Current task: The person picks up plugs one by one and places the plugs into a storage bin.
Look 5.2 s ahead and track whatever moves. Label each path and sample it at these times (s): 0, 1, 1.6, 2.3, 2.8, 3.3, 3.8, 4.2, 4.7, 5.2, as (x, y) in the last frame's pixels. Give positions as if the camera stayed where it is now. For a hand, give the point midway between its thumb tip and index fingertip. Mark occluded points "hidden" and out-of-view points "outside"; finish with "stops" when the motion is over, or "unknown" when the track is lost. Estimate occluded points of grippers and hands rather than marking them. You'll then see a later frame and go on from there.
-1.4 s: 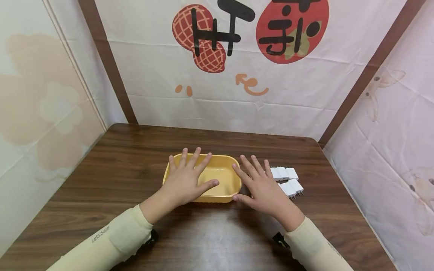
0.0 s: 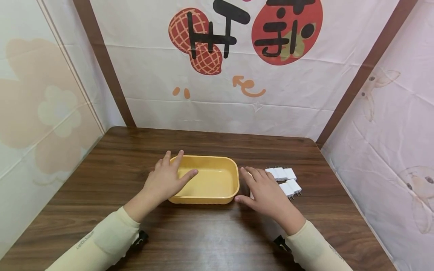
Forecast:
white charger plug: hidden (254, 197) (254, 197) (252, 195) (252, 195) (253, 194) (252, 194) (253, 193) (251, 189) (244, 186)
left hand: (180, 160) (166, 153) (159, 163) (158, 168) stops
right hand: (229, 183) (245, 188) (244, 196) (242, 197) (242, 197) (242, 197) (242, 195) (241, 194) (239, 191) (232, 187)

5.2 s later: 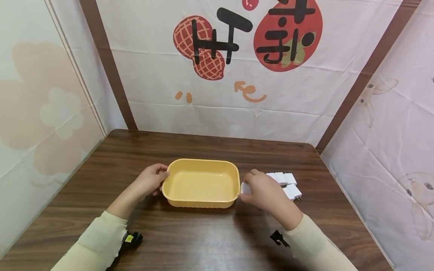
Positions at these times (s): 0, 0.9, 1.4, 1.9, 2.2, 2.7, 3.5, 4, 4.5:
white charger plug: (245, 189) (231, 184) (224, 184) (217, 183) (213, 182) (205, 180) (193, 182) (189, 184) (185, 186)
right hand: (233, 190) (219, 185) (212, 185) (205, 184) (201, 184) (193, 184) (182, 186) (178, 186) (175, 187)

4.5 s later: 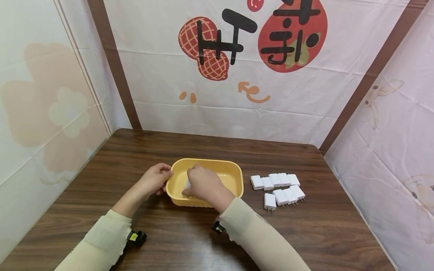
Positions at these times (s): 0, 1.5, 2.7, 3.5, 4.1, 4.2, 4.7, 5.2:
white charger plug: (189, 185) (181, 190) stops
right hand: (179, 186) (173, 191) (173, 189) (171, 191) (169, 190) (169, 189) (173, 189) (180, 189)

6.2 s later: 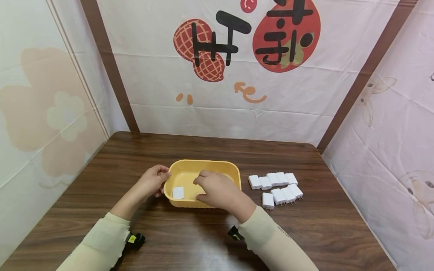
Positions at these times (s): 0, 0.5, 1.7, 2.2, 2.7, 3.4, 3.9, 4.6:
right hand: (187, 191) (193, 187) (226, 170) (234, 171) (240, 181) (242, 180) stops

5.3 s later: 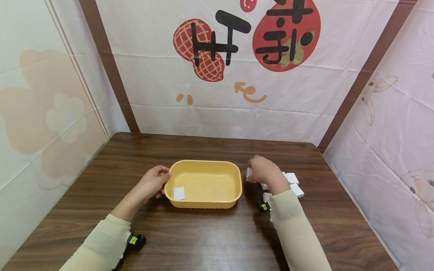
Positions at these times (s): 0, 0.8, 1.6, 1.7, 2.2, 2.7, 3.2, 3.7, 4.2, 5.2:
white charger plug: (250, 174) (246, 171) (237, 165) (235, 164) (227, 165) (217, 166) (210, 169) (201, 171) (193, 169) (183, 171)
right hand: (240, 174) (236, 172) (230, 167) (228, 168) (219, 168) (211, 169) (203, 171) (196, 173) (188, 171) (176, 173)

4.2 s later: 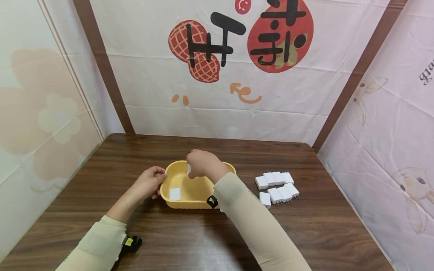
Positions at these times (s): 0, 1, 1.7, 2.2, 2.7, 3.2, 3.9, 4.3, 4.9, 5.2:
white charger plug: (189, 169) (179, 172) (176, 179) (175, 181) stops
right hand: (184, 172) (172, 174) (167, 178) (165, 179) (164, 180) (163, 182) stops

